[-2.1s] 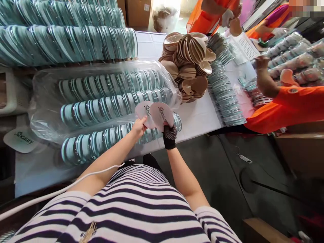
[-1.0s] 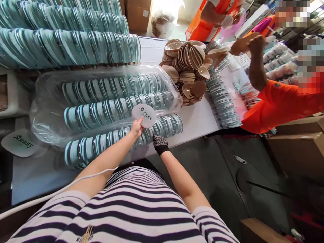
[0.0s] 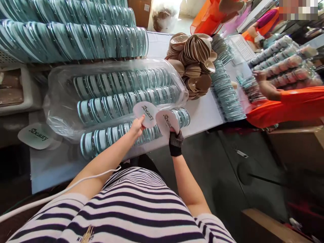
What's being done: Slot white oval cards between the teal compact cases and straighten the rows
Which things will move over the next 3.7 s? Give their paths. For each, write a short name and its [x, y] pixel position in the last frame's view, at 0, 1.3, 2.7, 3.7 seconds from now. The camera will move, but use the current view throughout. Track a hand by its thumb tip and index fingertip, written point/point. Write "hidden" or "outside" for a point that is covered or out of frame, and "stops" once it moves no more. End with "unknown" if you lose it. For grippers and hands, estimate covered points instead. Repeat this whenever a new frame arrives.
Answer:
white oval printed cards: [145, 113] [146, 115] [134, 115] [136, 116]
left hand: [145, 115]/[145, 114] [145, 116]/[145, 114] [133, 116]/[133, 114] [134, 118]/[133, 116]

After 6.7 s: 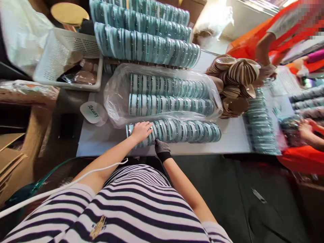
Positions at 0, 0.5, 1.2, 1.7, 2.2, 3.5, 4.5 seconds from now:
small stack of white oval cards: [92, 111] [93, 107] [94, 108] [90, 108] [95, 101] [136, 121] [134, 120]
left hand: [152, 130]/[153, 124] [105, 110]/[89, 104] [106, 111]/[82, 106] [102, 110]/[80, 107] [104, 107]/[88, 98] [134, 124]/[137, 115] [131, 120]/[137, 117]
right hand: [155, 143]/[153, 142] [157, 141]/[158, 146] [159, 147]/[159, 146] [160, 148]/[160, 146] [149, 143]/[148, 135] [154, 157]/[153, 147] [147, 138]/[147, 139]

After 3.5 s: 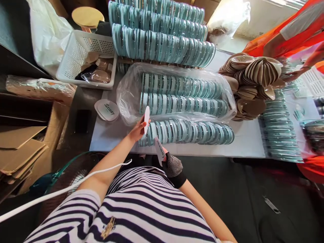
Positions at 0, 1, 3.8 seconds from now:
small stack of white oval cards: [147, 119] [144, 118] [139, 132]
left hand: [145, 123]/[147, 114] [142, 118]/[147, 116] [142, 127]/[137, 123]
right hand: [163, 156]/[162, 146] [156, 137]/[156, 138] [147, 141]/[147, 141]

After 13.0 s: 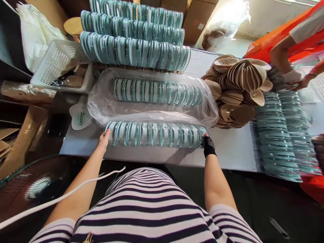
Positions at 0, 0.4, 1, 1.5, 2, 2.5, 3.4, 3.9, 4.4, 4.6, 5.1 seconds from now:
left hand: [109, 129]/[111, 131] [109, 125]/[111, 122] [112, 124]/[114, 120] [113, 123]/[114, 120] [121, 130]/[123, 124] [121, 129]/[123, 124] [130, 135]/[132, 126] [133, 136]/[135, 126] [141, 136]/[142, 125] [142, 136]/[143, 125] [148, 138]/[151, 126]
right hand: [206, 135]/[202, 138] [163, 124]/[162, 126] [111, 124]/[112, 124] [115, 151]/[117, 149] [125, 124]/[127, 122] [125, 149]/[127, 147] [134, 134]/[135, 131] [140, 142]/[142, 141] [144, 131]/[144, 129] [145, 145]/[146, 143] [157, 134]/[159, 133]

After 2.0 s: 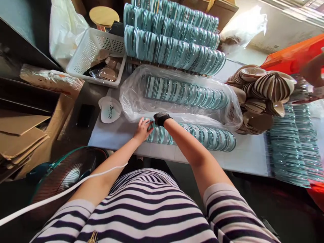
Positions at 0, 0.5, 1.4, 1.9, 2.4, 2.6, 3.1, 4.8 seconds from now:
row of teal compact cases: [190, 136] [189, 135] [188, 135] [187, 136] [188, 135] [186, 135] [186, 135] [174, 135]
left hand: [153, 128]/[153, 122] [152, 127]/[152, 122] [162, 134]/[162, 125] [165, 135]/[166, 125] [171, 135]/[172, 125] [172, 135]/[172, 125] [179, 138]/[180, 126] [189, 142]/[191, 129]
right hand: [155, 122]/[155, 120] [153, 146]/[153, 145] [164, 133]/[164, 130] [170, 141]/[169, 140] [175, 130]/[173, 129] [174, 144]/[173, 142] [187, 135]/[187, 133] unknown

